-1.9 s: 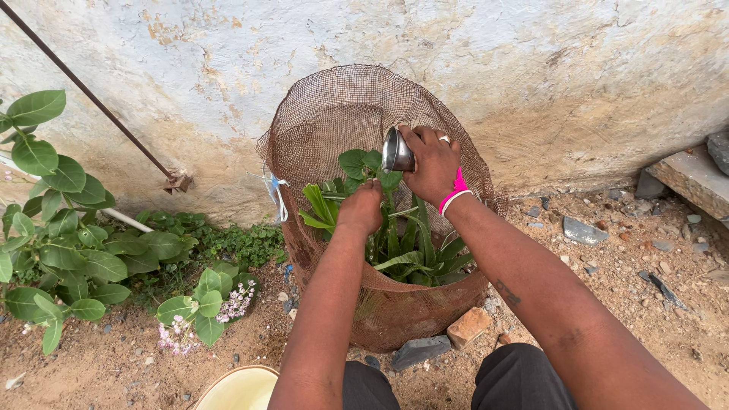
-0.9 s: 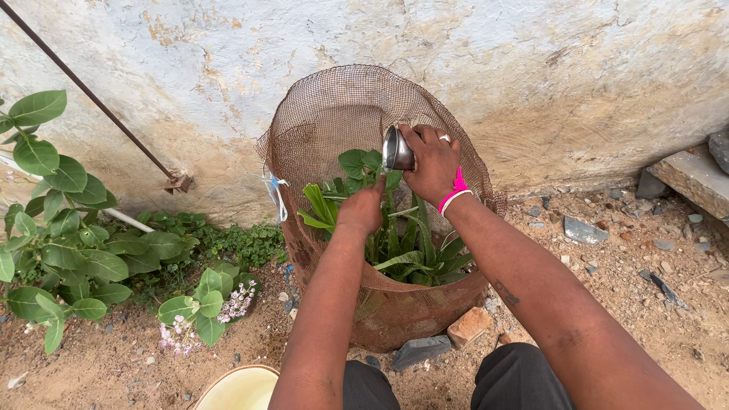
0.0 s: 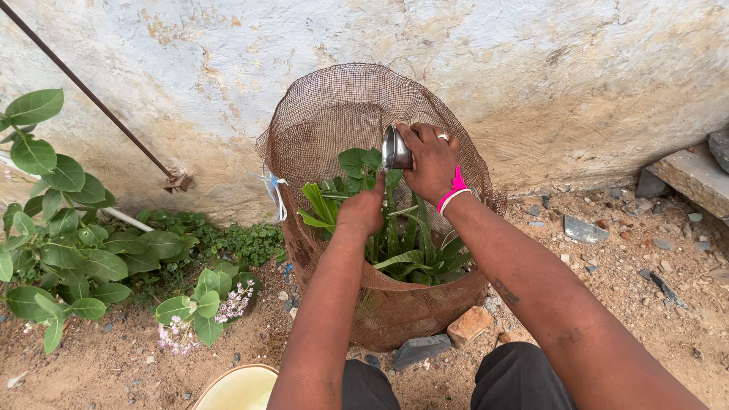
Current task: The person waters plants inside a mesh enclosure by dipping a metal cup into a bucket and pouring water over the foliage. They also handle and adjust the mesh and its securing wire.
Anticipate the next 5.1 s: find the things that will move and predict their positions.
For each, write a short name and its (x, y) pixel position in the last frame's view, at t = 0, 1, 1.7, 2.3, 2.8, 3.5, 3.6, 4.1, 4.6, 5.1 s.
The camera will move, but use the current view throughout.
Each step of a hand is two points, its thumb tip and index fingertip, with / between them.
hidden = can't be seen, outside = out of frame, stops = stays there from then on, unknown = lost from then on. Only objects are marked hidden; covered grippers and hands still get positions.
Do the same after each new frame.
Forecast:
left hand: (368, 216)/(380, 171) (367, 216)/(379, 170) (367, 217)/(376, 192) (349, 150)/(370, 161) (337, 174)/(370, 187) (338, 172)/(374, 184) stops

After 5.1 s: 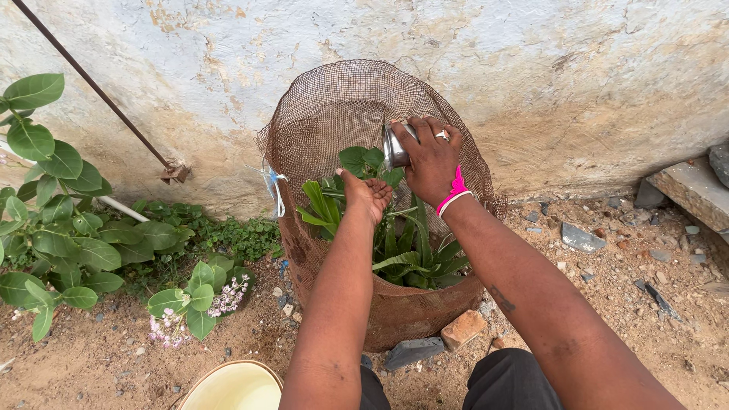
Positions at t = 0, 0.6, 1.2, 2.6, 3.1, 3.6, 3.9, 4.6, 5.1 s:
small steel cup: (398, 145) (397, 145) (395, 148) (249, 401) (271, 380) (213, 360) (212, 298) (419, 93) (421, 93)
left hand: (339, 172)/(377, 181) (341, 170)/(379, 180) (343, 165)/(376, 177) (263, 408)/(249, 406) (278, 384)/(273, 380) (232, 369)/(224, 369) (233, 319)/(220, 314) (427, 105)/(411, 102) (333, 138)/(370, 141)
right hand: (409, 164)/(393, 124) (409, 163)/(390, 125) (404, 162)/(375, 137) (428, 208)/(441, 188) unknown

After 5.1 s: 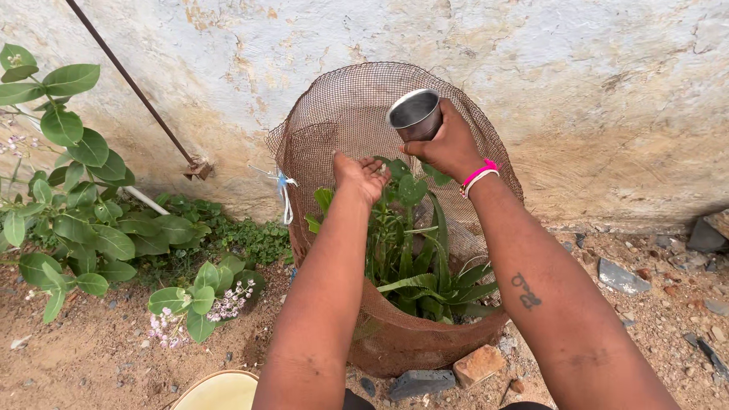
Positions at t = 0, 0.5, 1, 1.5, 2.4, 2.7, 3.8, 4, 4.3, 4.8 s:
small steel cup: (416, 117) (416, 118) (412, 123) (413, 124) (410, 130) stops
left hand: (335, 153)/(373, 158) (336, 154)/(375, 170) stops
right hand: (403, 151)/(421, 110) (401, 153)/(425, 107) (401, 158)/(425, 108) (402, 159)/(425, 108) (402, 162)/(424, 115) stops

